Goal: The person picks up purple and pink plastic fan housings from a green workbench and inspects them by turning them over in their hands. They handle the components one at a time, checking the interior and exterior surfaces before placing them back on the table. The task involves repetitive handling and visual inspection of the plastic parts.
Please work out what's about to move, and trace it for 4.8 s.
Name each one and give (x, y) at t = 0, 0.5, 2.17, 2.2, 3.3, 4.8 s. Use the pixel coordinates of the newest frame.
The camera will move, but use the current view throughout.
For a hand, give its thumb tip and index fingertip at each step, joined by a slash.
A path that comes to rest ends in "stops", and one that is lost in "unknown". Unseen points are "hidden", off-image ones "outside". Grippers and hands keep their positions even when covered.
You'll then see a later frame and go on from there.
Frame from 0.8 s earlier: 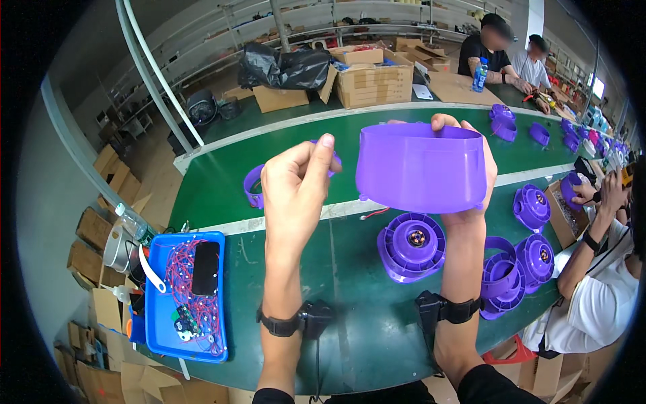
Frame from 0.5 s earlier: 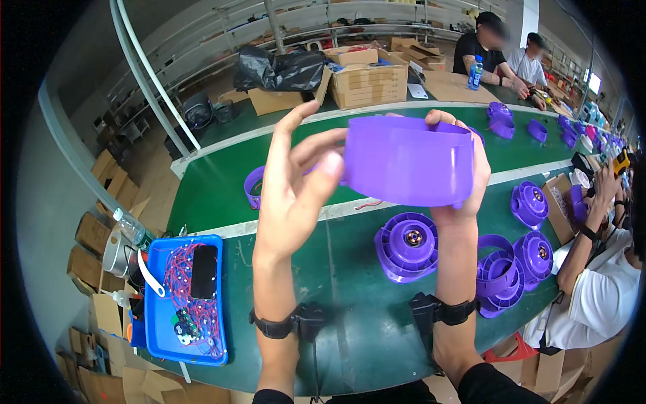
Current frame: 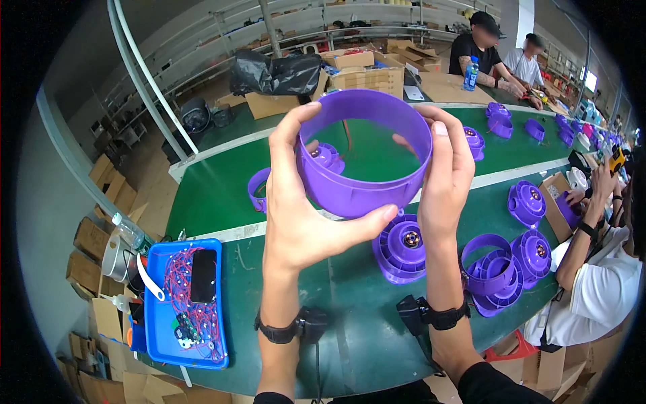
purple ring housing: (363, 151) (389, 130) (233, 195) (236, 195) (208, 199) (208, 199)
purple fan base with motor: (404, 247) (404, 247) (404, 247) (404, 247) (372, 243) (261, 186)
left hand: (387, 208)/(306, 103) (385, 200)/(301, 97) (243, 194)/(231, 197) (245, 199)/(233, 201) (348, 228)/(351, 223) (474, 308)/(489, 296)
right hand: (437, 123)/(419, 104) (458, 119)/(422, 98) (410, 133)/(399, 121) (409, 133)/(398, 122) (425, 130)/(410, 119) (328, 367)/(327, 347)

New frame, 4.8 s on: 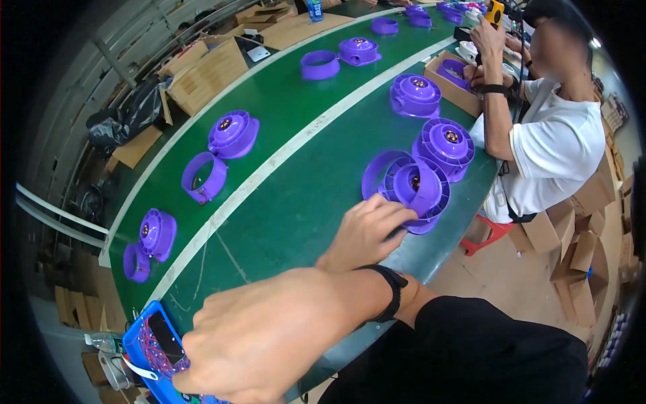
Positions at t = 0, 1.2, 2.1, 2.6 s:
purple ring housing with red wire: (401, 184) (143, 252) (159, 157) (151, 159)
purple fan base with motor: (415, 195) (263, 268) stops
left hand: (403, 234)/(413, 215) (146, 246)/(114, 182) (116, 208)/(105, 194) (132, 197)/(130, 182)
right hand: (233, 386)/(226, 367) (172, 235)/(152, 132) (168, 135)/(197, 73) (162, 142)/(194, 68)

